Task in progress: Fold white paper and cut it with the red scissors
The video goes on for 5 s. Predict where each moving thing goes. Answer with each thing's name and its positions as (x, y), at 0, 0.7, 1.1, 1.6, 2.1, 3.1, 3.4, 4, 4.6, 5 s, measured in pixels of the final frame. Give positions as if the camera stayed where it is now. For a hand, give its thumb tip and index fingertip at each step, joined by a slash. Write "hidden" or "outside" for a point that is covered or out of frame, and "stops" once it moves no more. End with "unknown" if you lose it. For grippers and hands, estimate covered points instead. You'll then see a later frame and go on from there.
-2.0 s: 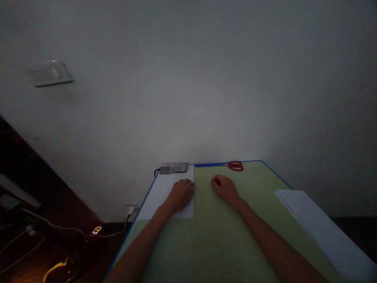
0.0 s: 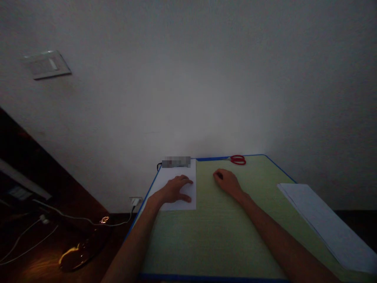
white paper sheet: (172, 182) (172, 181) (172, 180) (173, 179) (173, 180) (173, 179) (173, 178) (174, 178) (176, 173) (166, 156)
left hand: (191, 200)/(193, 184) (190, 193)/(192, 179) (190, 188)/(192, 178) (189, 184)/(192, 177) (188, 183)/(191, 178) (188, 181)/(191, 176) (188, 180)/(190, 175) (185, 170)/(190, 173) (170, 165)/(176, 165) (183, 180)/(185, 176)
right hand: (216, 174)/(214, 177) (209, 178)/(207, 178) (199, 187)/(193, 180) (196, 190)/(194, 178) (195, 193)/(194, 178) (194, 191)/(193, 192) (194, 189)/(193, 190) (195, 194)/(188, 184) (185, 173)/(183, 172) (179, 146)/(178, 147)

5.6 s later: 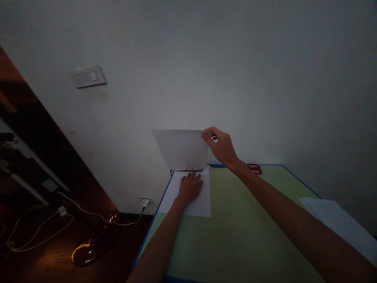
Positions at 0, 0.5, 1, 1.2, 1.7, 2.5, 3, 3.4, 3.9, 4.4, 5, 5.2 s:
white paper sheet: (184, 149) (222, 201) (230, 200) (225, 198) (235, 197) (221, 192) (223, 164) (245, 141) (247, 146) (242, 147) (246, 144) (247, 145)
right hand: (204, 136)/(203, 137) (268, 236)/(256, 232) (247, 175)/(247, 169) (239, 177)/(236, 171) (245, 172)/(241, 166) (233, 198)/(224, 187) (235, 181)/(225, 172) (260, 133)/(251, 127) (263, 136)/(254, 129) (254, 155)/(258, 109) (266, 135)/(260, 132) (268, 132)/(262, 131)

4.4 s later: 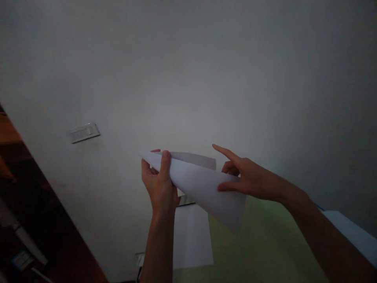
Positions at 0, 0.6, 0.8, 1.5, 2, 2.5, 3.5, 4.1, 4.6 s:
white paper sheet: (203, 183) (205, 180) (206, 182) (212, 182) (215, 182) (218, 181) (221, 174) stops
left hand: (169, 150)/(160, 153) (180, 154)/(166, 150) (179, 153)/(166, 152) (154, 156)/(165, 149) (159, 155)/(164, 154) (158, 157)/(166, 154) (171, 163)/(170, 162) (170, 162)/(169, 161) (166, 161)/(167, 159)
right hand: (218, 188)/(213, 145) (221, 168)/(218, 165) (221, 166)/(218, 164) (224, 165)/(219, 159) (226, 166)/(221, 165) (228, 166)/(224, 165) (235, 161)/(232, 161) stops

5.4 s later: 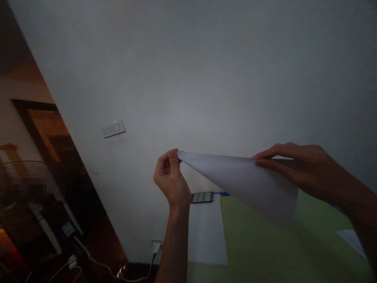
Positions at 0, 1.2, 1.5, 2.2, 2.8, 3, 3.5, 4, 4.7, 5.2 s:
white paper sheet: (247, 180) (246, 182) (246, 183) (248, 198) (248, 201) (248, 200) (245, 193) (252, 204) stops
left hand: (173, 152)/(176, 152) (172, 152)/(174, 152) (171, 152)/(173, 151) (165, 153)/(169, 153) (164, 153)/(169, 154) (164, 154)/(169, 155) (162, 152)/(167, 154) (166, 150)/(170, 153) stops
right hand: (259, 164)/(255, 163) (257, 164)/(255, 164) (257, 164)/(254, 165) (251, 166)/(249, 168) (249, 168)/(249, 171) (249, 167)/(249, 170) (249, 168)/(249, 171) (252, 167)/(251, 171) stops

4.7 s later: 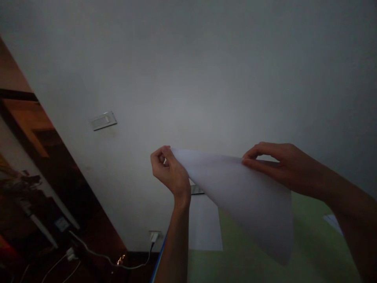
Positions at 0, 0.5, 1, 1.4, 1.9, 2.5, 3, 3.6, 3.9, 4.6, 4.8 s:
white paper sheet: (243, 194) (243, 194) (246, 200) (245, 195) (246, 204) (241, 193) (240, 194) (235, 192) (239, 199) (249, 209) (251, 210)
left hand: (165, 147)/(169, 148) (165, 148)/(169, 149) (165, 146)/(172, 150) (165, 147)/(173, 147) (180, 147)/(187, 158) (182, 150)/(189, 163) (186, 151)/(192, 159) (186, 150)/(191, 160) (194, 147)/(198, 158) (199, 142)/(204, 155) (203, 144)/(207, 157)
right hand: (245, 162)/(244, 166) (245, 163)/(244, 164) (245, 166)/(244, 170) (245, 162)/(245, 167) (245, 160)/(245, 166) (245, 158)/(245, 163) (243, 159)/(243, 166) (244, 167)/(245, 174) (236, 160)/(232, 155) (225, 160)/(222, 162) (229, 150)/(228, 152)

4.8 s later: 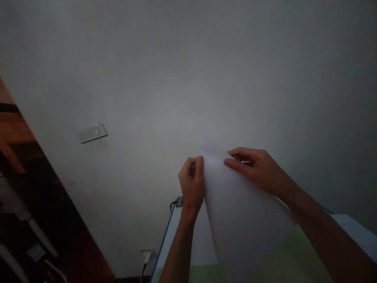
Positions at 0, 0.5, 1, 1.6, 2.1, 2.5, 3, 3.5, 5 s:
white paper sheet: (243, 208) (235, 200) (232, 195) (230, 193) (229, 189) (232, 187) (231, 186) (232, 177) (240, 164)
left hand: (202, 156)/(205, 167) (191, 155)/(194, 166) (195, 156)/(197, 165) (200, 159)/(201, 164) (200, 159)/(200, 166) (202, 159)/(203, 173) (205, 162)/(205, 174) (210, 164)/(208, 177) (213, 167)/(208, 180)
right hand: (223, 160)/(222, 162) (228, 167)/(222, 157) (231, 164)/(223, 153) (235, 158)/(227, 152) (235, 158)/(228, 152) (237, 156)/(231, 151) (238, 155)/(233, 151) (242, 152)/(239, 147) (256, 145)/(255, 140)

